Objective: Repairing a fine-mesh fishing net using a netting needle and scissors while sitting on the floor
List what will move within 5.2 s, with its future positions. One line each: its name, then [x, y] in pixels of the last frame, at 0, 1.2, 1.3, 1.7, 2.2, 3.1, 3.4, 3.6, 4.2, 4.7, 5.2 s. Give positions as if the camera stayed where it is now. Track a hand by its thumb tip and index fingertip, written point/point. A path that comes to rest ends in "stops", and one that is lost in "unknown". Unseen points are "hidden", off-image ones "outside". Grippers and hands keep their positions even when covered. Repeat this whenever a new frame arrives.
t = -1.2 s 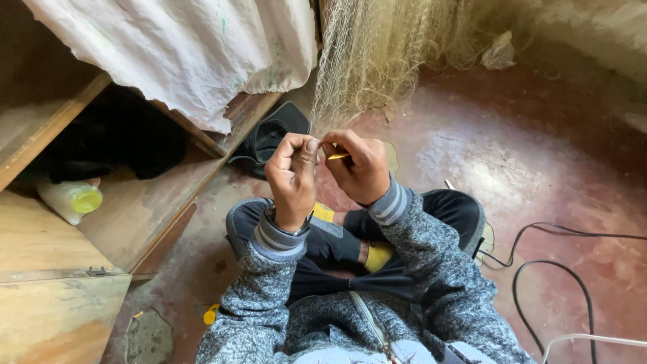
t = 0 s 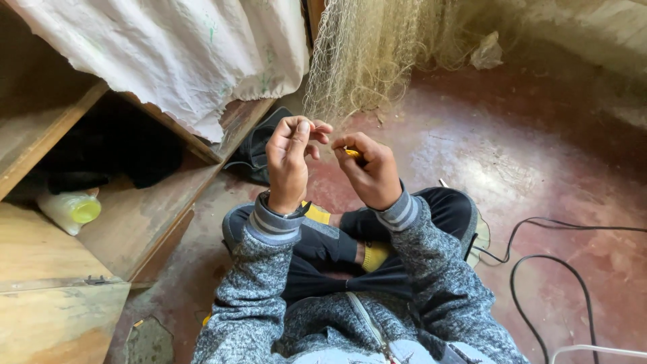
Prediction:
yellow netting needle: [351, 153] [363, 184] [361, 184] [355, 184] [343, 185] [334, 140] [318, 135] [308, 126] [310, 121] [363, 123] [346, 96]
fine-mesh fishing net: [366, 59] [387, 46] [387, 45] [390, 49] [391, 42] [373, 38] [374, 35] [373, 33] [383, 35] [374, 33] [370, 34]
left hand: [304, 122]/[312, 128] [342, 132]/[330, 116] [344, 130]/[333, 116] [347, 136]/[348, 133] [341, 133]/[343, 133] [303, 132]/[305, 133] [299, 133]/[303, 134] [302, 133]/[304, 132] [312, 135]/[318, 135] [304, 138]/[306, 138] [292, 134]/[295, 134]
right hand: [339, 150]/[333, 147] [356, 180]/[344, 178] [354, 180]/[345, 176] [354, 181]/[345, 174] [351, 182]/[338, 173] [344, 147]/[332, 136] [318, 135]/[317, 117] [314, 129]/[313, 103] [320, 120]/[312, 113] [368, 117]/[360, 117] [353, 97]/[338, 98]

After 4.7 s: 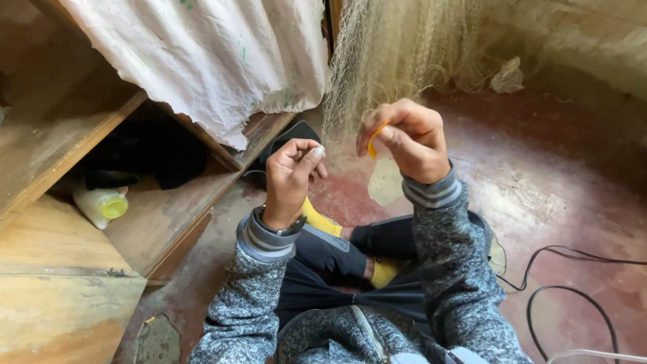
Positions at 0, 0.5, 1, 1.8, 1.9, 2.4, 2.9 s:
yellow netting needle: [374, 139] [360, 113] [332, 127] [318, 143] stops
left hand: [319, 150]/[322, 151] [309, 146]/[311, 147] [308, 151]/[310, 150] [306, 153]/[308, 151] [307, 154]/[309, 151] [307, 154]/[309, 151] [308, 149]/[310, 152]
right hand: [379, 133]/[371, 133] [366, 114]/[352, 115] [345, 124]/[335, 125] [321, 142]/[316, 138] [320, 141]/[316, 139] [320, 144]/[315, 140] [325, 143]/[321, 143]

